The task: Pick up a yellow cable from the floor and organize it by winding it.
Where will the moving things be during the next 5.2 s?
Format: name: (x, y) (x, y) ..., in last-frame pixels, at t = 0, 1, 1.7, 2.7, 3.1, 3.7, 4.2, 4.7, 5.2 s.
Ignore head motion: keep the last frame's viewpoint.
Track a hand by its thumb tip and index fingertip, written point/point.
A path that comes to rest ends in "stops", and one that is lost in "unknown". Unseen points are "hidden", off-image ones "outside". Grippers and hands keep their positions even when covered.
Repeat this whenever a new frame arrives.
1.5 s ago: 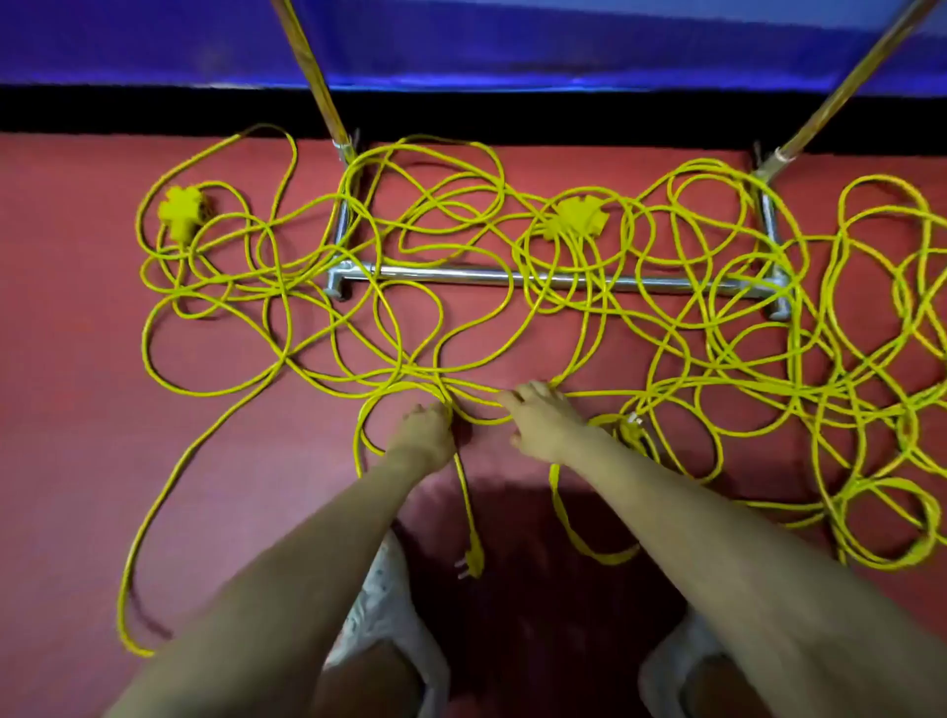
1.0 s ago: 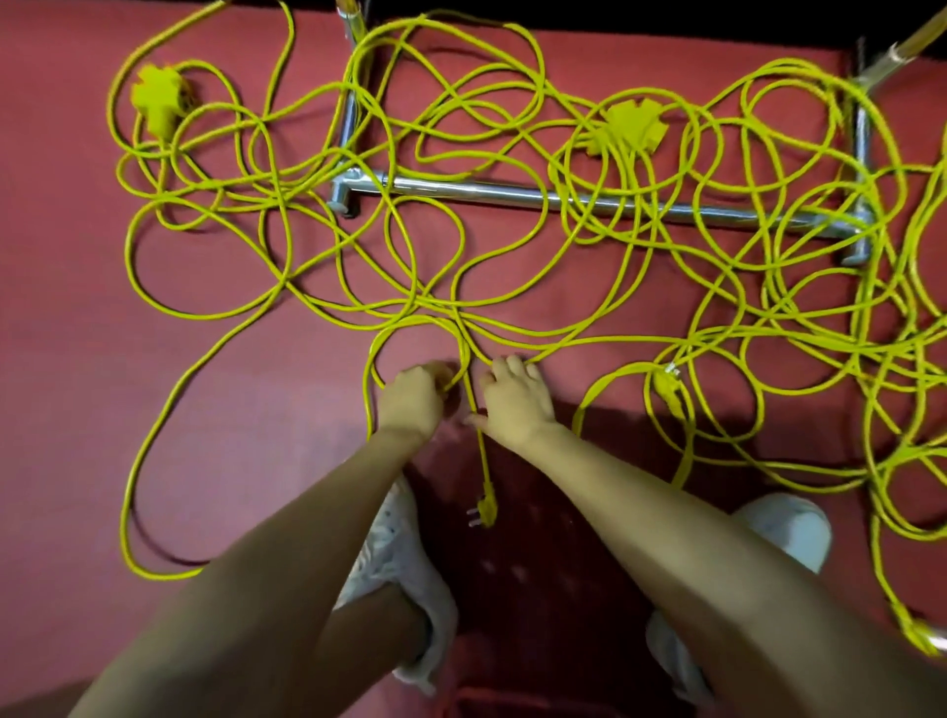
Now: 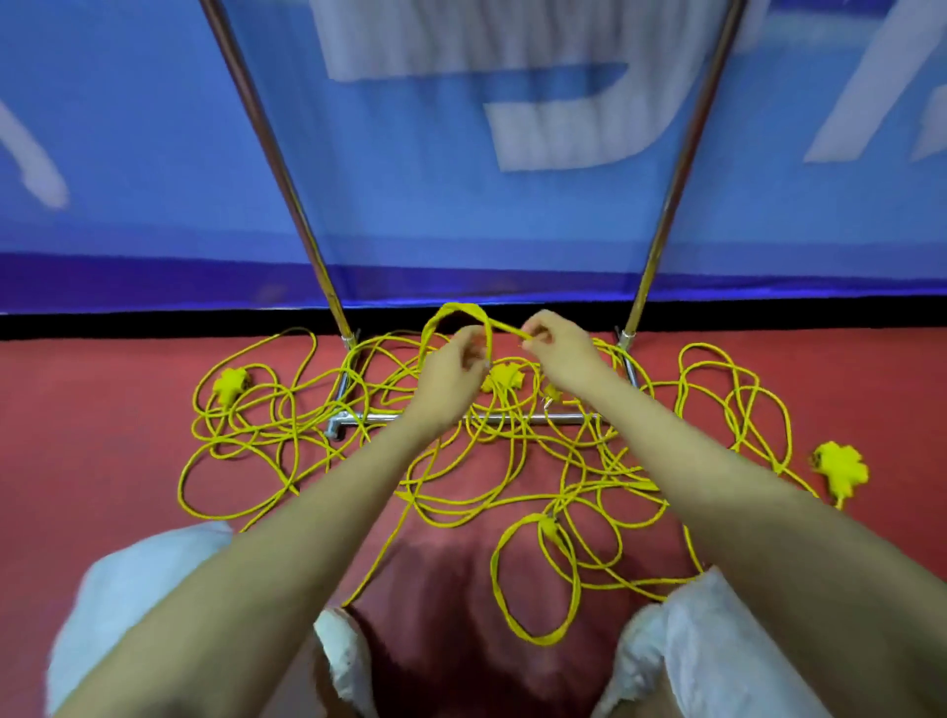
yellow extension cable: (485, 323) (426, 368) (435, 327) (447, 339) (477, 347) (439, 353) (442, 372) (444, 343) (449, 318)
left hand: (486, 365)/(488, 338) (400, 277)/(404, 274) (415, 222)/(426, 218) (401, 278)/(410, 276) (466, 313)/(465, 255) (436, 301)/(436, 312) (429, 287)/(445, 291) (408, 276)/(420, 274) (419, 251)/(426, 252)
right hand: (526, 345)/(521, 338) (547, 313)/(540, 305) (488, 297)/(473, 290) (491, 283)/(479, 287) (504, 287)/(520, 304) (554, 239)/(561, 236) (540, 240)/(537, 243) (501, 262)/(488, 245) (483, 298)/(497, 271)

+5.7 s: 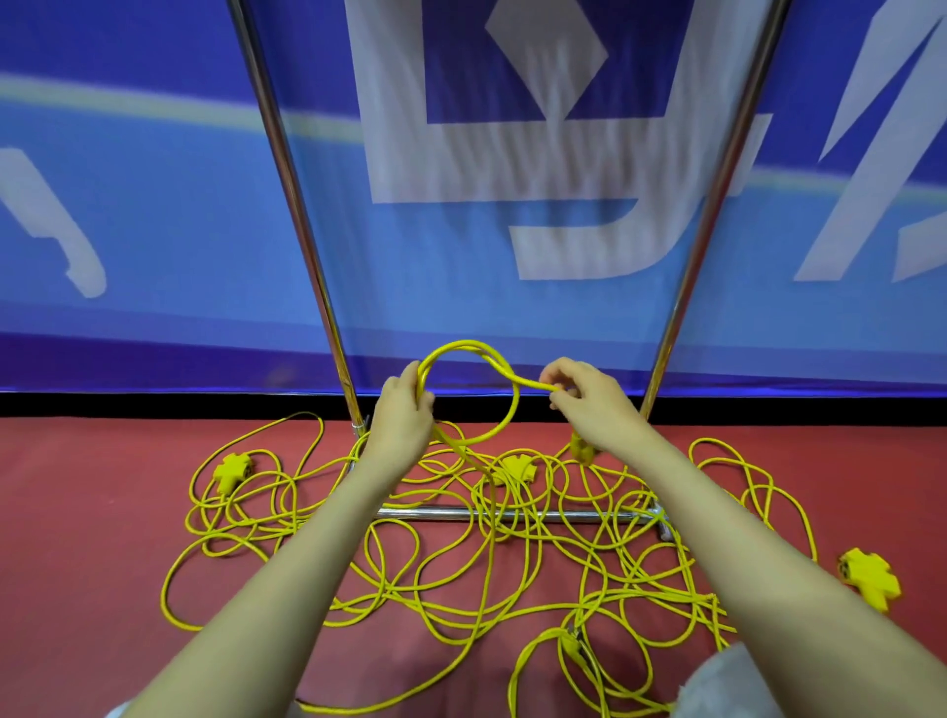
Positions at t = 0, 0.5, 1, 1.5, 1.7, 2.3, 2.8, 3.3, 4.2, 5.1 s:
yellow extension cable: (465, 447) (467, 475) (480, 449) (491, 429) (508, 414) (486, 460) (477, 426) (474, 444) (459, 489) (462, 488)
left hand: (427, 393)/(431, 378) (432, 382)/(442, 391) (455, 379)/(459, 358) (462, 427)/(478, 394) (507, 448)/(515, 431) (504, 417)/(507, 421) (472, 450)/(452, 439) (473, 393)/(480, 394) (467, 403)/(468, 409) (472, 370)/(500, 379)
right hand: (556, 395)/(541, 388) (578, 373)/(569, 367) (520, 427)/(520, 404) (506, 381)/(499, 398) (516, 372)/(503, 387) (522, 414)/(510, 385) (563, 347)/(553, 345) (534, 400)/(537, 393) (565, 355)/(553, 361) (492, 470)/(497, 473)

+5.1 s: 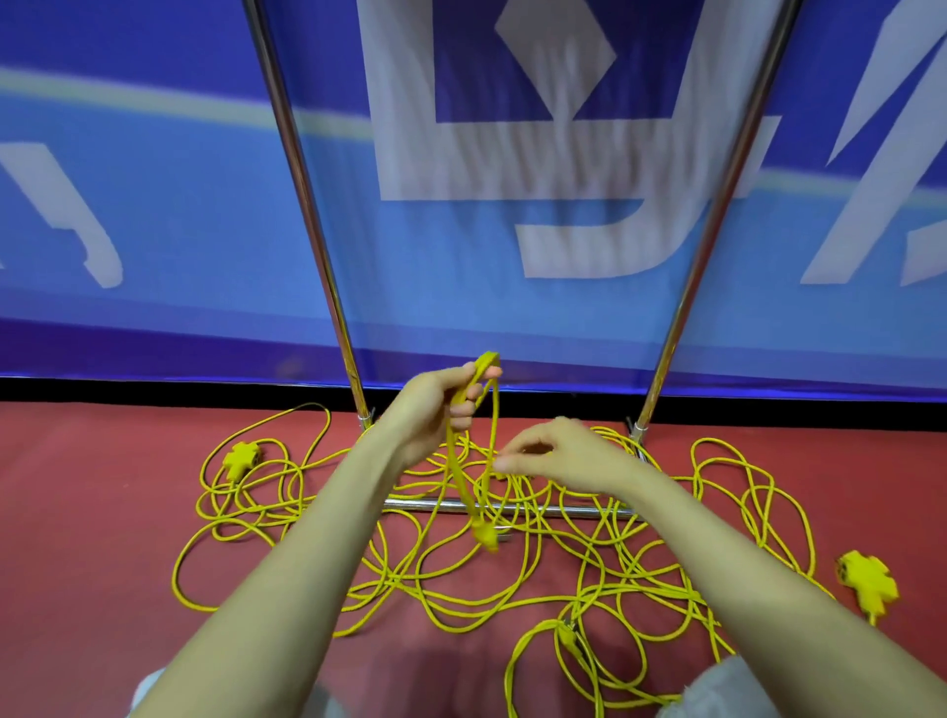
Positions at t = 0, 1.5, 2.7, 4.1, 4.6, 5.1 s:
yellow extension cable: (462, 481) (446, 457) (460, 451) (466, 463) (476, 459) (458, 457)
left hand: (474, 367)/(501, 376) (406, 329)/(427, 337) (453, 362)/(470, 363) (431, 355)/(447, 357) (463, 373)/(475, 373) (463, 374)/(479, 379)
right hand: (492, 464)/(496, 467) (535, 457)/(547, 452) (490, 434)/(488, 441) (541, 465)/(501, 481) (490, 442)/(489, 416) (504, 429)/(490, 425)

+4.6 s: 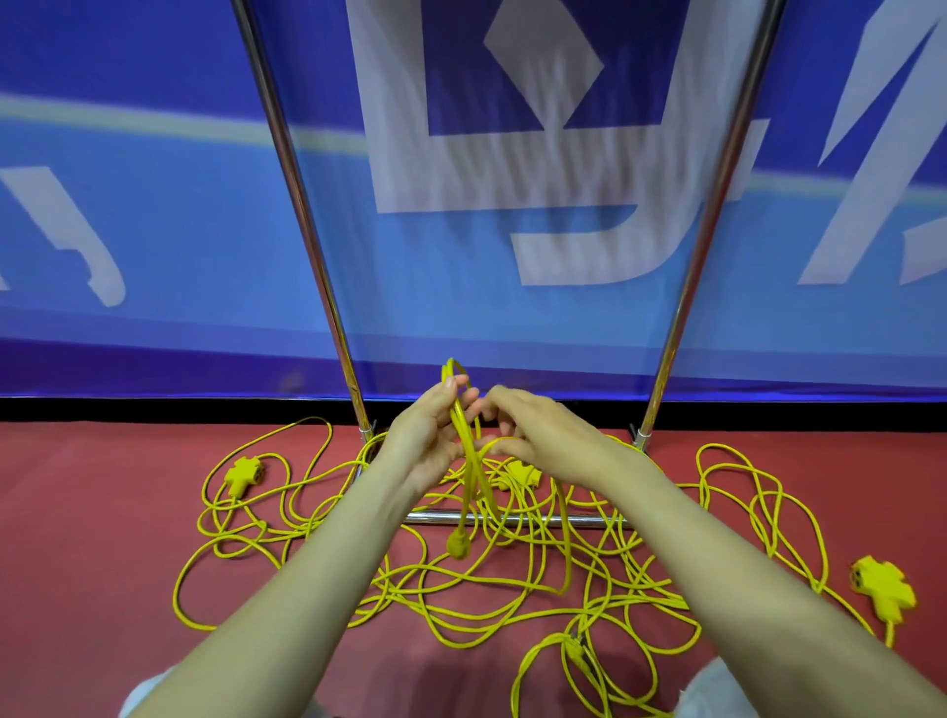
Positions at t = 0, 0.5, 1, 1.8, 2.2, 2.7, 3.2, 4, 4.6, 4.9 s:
yellow extension cable: (473, 466) (455, 464) (454, 482) (432, 503) (432, 505) (418, 503) (430, 483) (470, 504) (452, 472) (452, 488)
left hand: (458, 380)/(471, 379) (458, 381)/(475, 386) (481, 383)/(495, 398) (478, 390)/(493, 406) (458, 374)/(460, 394) (448, 381)/(458, 402) (437, 356)/(458, 361) (516, 445)/(520, 441) (469, 390)/(472, 389) (494, 426)/(493, 415)
right hand: (487, 449)/(485, 422) (500, 436)/(486, 431) (509, 472)/(517, 451) (500, 393)/(514, 366) (532, 402)/(534, 414) (539, 382)/(532, 375) (505, 452)/(524, 451) (557, 349)/(550, 343) (467, 444)/(468, 456) (530, 358)/(525, 365)

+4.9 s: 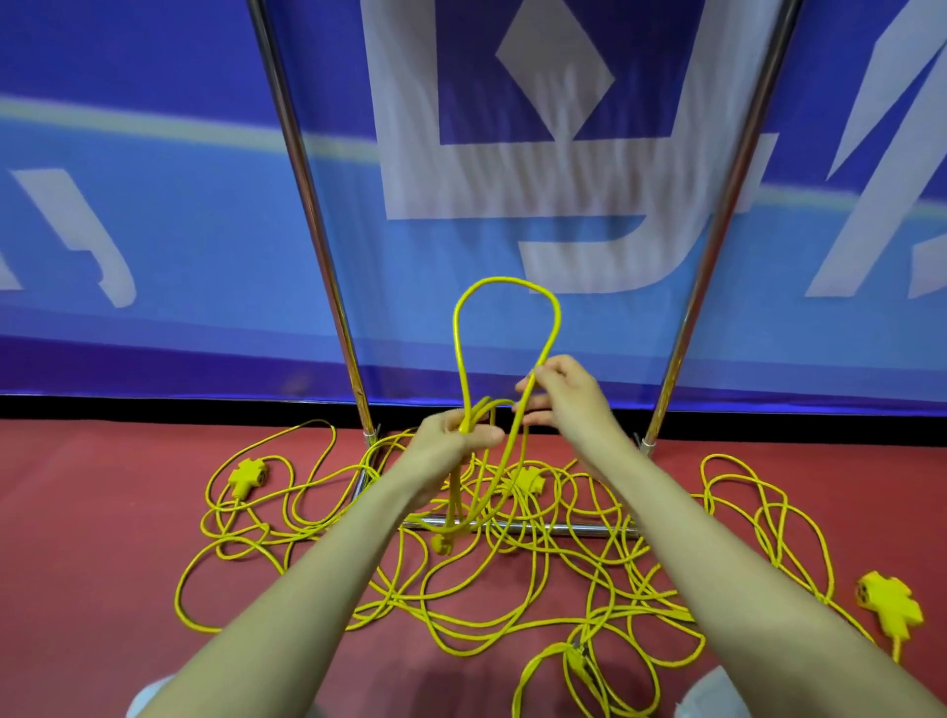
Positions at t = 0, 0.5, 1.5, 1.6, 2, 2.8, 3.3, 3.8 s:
yellow extension cable: (459, 496) (491, 513) (465, 497) (446, 498) (399, 489) (443, 481) (446, 484) (443, 504)
left hand: (501, 434)/(500, 423) (530, 447)/(532, 445) (439, 377)/(461, 391) (427, 382)/(437, 386) (397, 379)/(392, 378) (440, 381)/(433, 378) (464, 395)/(461, 390) (469, 402)/(468, 404)
right hand: (538, 367)/(533, 374) (563, 372)/(558, 379) (544, 383)/(530, 380) (575, 365)/(559, 360) (563, 431)/(553, 424) (466, 469)/(449, 451) (487, 420)/(490, 405) (487, 412)/(503, 402)

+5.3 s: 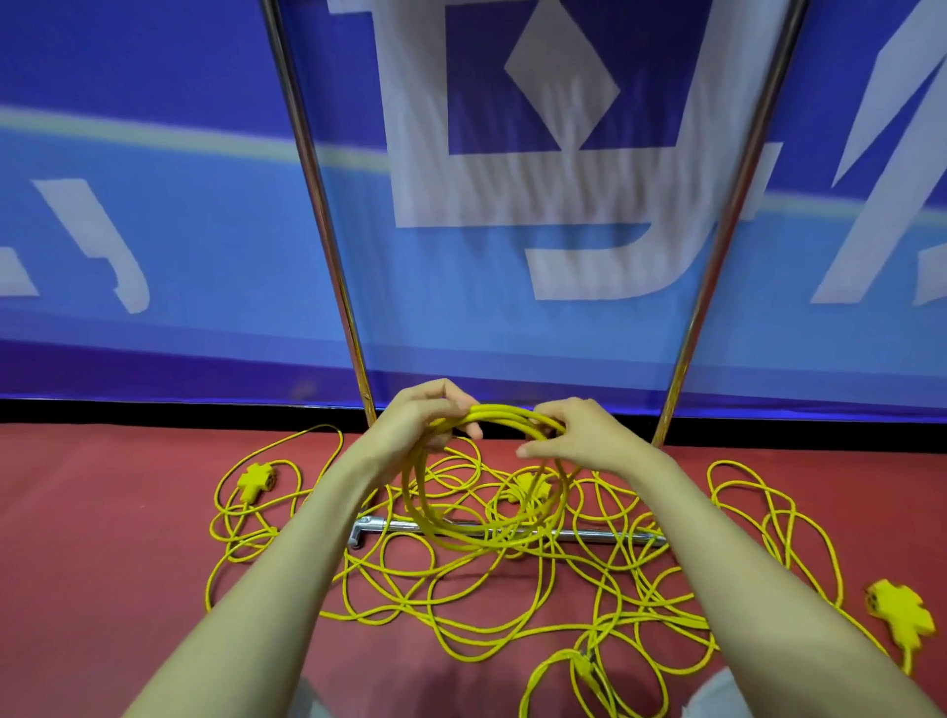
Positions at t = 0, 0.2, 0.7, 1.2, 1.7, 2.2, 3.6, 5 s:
yellow extension cable: (429, 518) (465, 520) (435, 496) (477, 506) (478, 488) (464, 486) (455, 492) (437, 508)
left hand: (464, 408)/(468, 412) (471, 412)/(472, 416) (466, 385)/(469, 378) (512, 426)/(525, 428) (485, 400)/(498, 392) (456, 381)/(458, 373) (472, 392)/(483, 390) (479, 408)/(493, 401)
right hand: (513, 452)/(541, 443) (525, 428)/(568, 421) (538, 458)/(544, 462) (568, 343)/(571, 353) (514, 417)/(513, 412) (457, 452)/(465, 446) (493, 446)/(489, 453) (550, 416)/(555, 411)

